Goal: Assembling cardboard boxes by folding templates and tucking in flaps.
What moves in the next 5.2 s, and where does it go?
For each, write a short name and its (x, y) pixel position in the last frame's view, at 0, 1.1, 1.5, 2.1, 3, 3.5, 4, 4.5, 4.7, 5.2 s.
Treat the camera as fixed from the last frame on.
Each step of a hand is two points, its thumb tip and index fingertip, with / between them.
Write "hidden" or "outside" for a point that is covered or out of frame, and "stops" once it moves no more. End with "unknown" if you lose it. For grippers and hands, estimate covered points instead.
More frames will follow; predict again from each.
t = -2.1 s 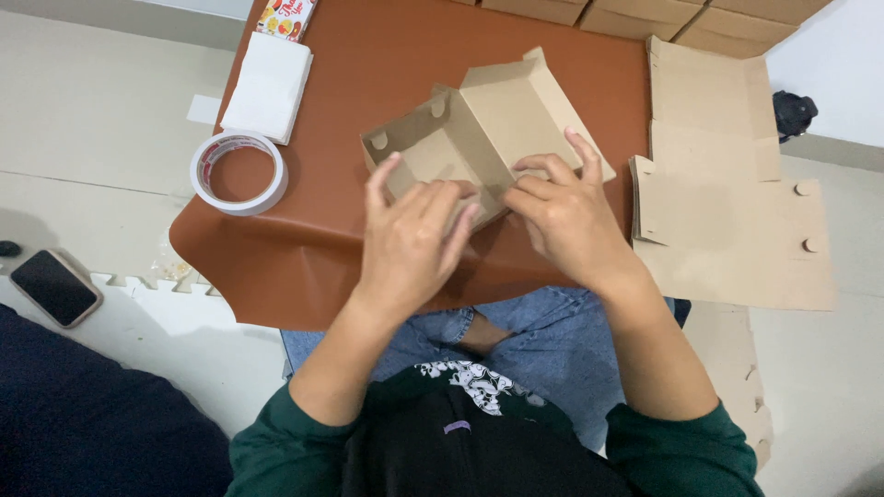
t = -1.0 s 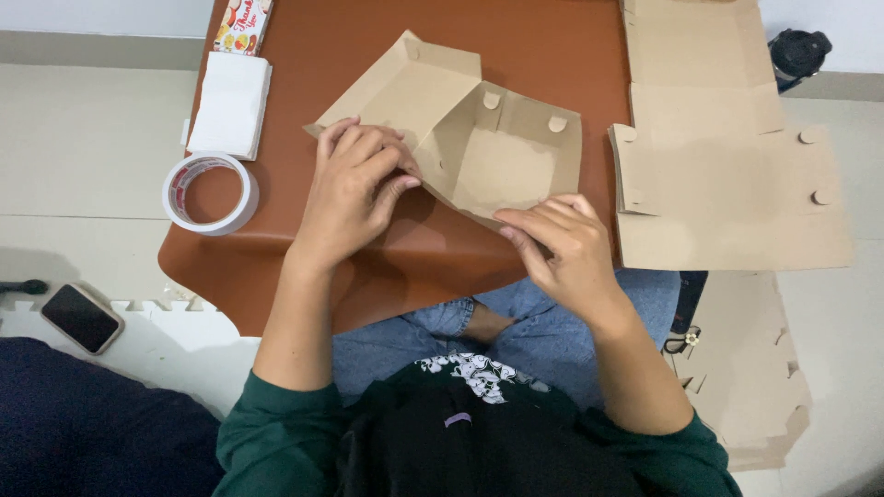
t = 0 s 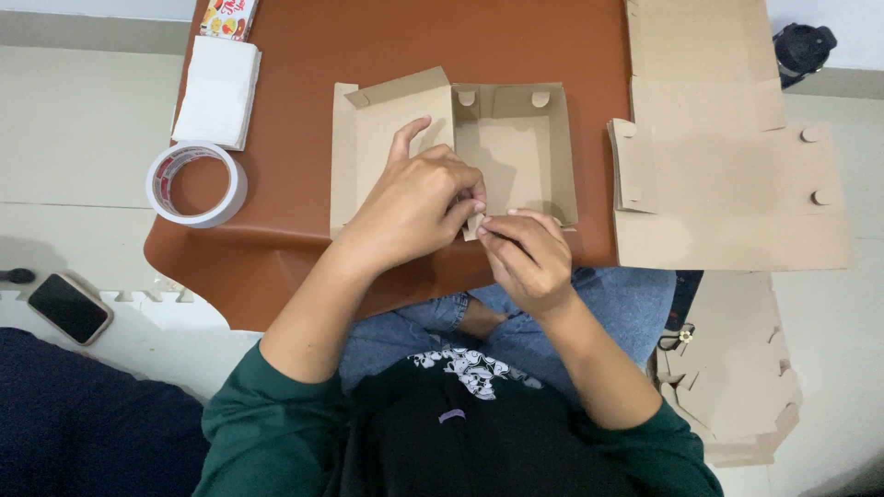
brown cardboard box with hinged lid: (453, 149) (447, 145) (446, 150) (441, 154) (436, 146) (441, 151) (449, 151) (445, 148) (439, 144) (454, 173)
left hand: (473, 207)/(469, 211) (475, 209)/(473, 185) (412, 247)/(421, 190) (349, 254)/(353, 215) (357, 231)/(364, 227) (377, 227)/(374, 231) (383, 222)/(377, 228) (413, 271)/(395, 241) (396, 246)/(397, 237) (347, 251)/(376, 213)
right hand: (483, 223)/(484, 241) (484, 208)/(488, 228) (473, 225)/(468, 217) (489, 210)/(484, 213) (411, 222)/(405, 232) (399, 244)/(403, 261) (398, 240)/(405, 261) (411, 249)/(410, 248) (413, 245)/(403, 230) (555, 252)/(526, 267)

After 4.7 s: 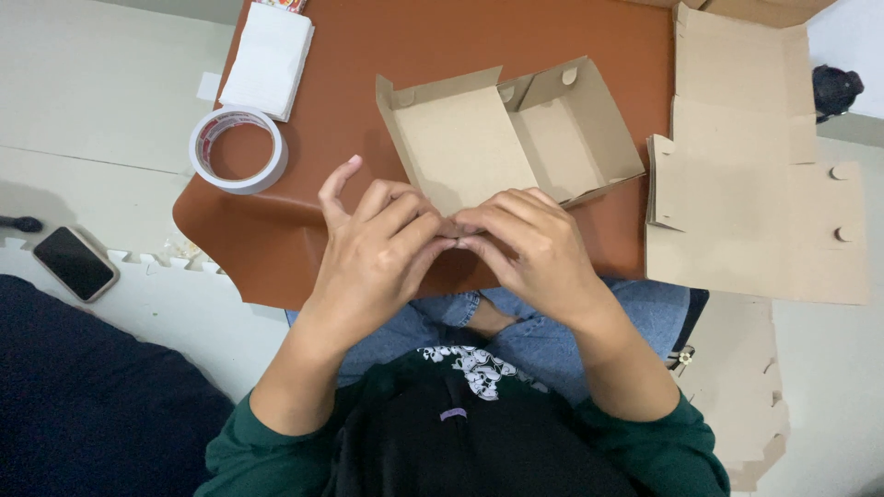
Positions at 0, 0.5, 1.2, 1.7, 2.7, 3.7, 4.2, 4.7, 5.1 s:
brown cardboard box with hinged lid: (508, 141) (513, 171) (560, 163) (563, 157) (570, 149) (547, 133) (553, 112) (507, 107) (523, 82)
left hand: (449, 238)/(453, 229) (393, 237)/(432, 202) (569, 270)/(569, 269) (566, 257)/(565, 263) (568, 261)/(561, 269) (593, 234)/(587, 224) (481, 234)/(476, 202) (540, 193)/(554, 166) (459, 269)/(479, 234)
right hand: (464, 240)/(458, 223) (602, 263)/(574, 275) (595, 282)/(604, 286) (599, 254)/(605, 236) (593, 264)/(578, 256) (593, 273)/(601, 235) (696, 100)/(681, 107) (439, 40)/(416, 30) (282, 115)/(275, 103)

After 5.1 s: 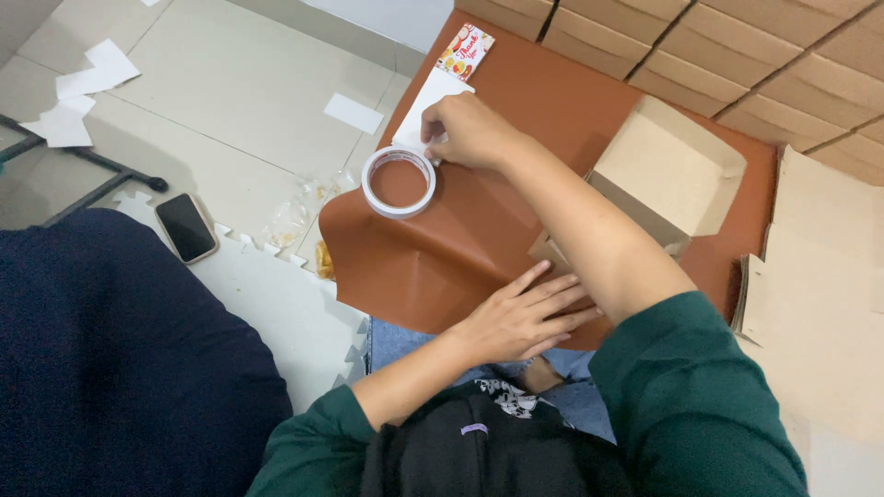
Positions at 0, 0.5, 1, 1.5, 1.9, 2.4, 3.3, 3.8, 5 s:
brown cardboard box with hinged lid: (649, 200) (649, 200) (649, 200) (649, 200) (649, 200) (649, 200) (661, 205) (666, 238) (656, 234)
white paper napkin: (425, 110) (431, 102) (449, 93) (641, 199) (640, 225) (627, 238) (630, 239) hidden hidden
left hand: (563, 334)/(595, 307) (584, 291)/(576, 294) (573, 306)/(574, 298) (590, 191)/(591, 146) (590, 206)/(615, 180) (589, 206)/(608, 199) (593, 174)/(614, 161) (560, 221)/(623, 190) (580, 252)/(607, 235)
right hand: (435, 154)/(431, 143) (434, 150)/(432, 149) (468, 115)/(472, 108) (701, 218)/(708, 217) (682, 250)/(676, 246) (650, 242)/(654, 246) (733, 227)/(737, 189) (758, 279)/(753, 230) (686, 293)/(699, 270)

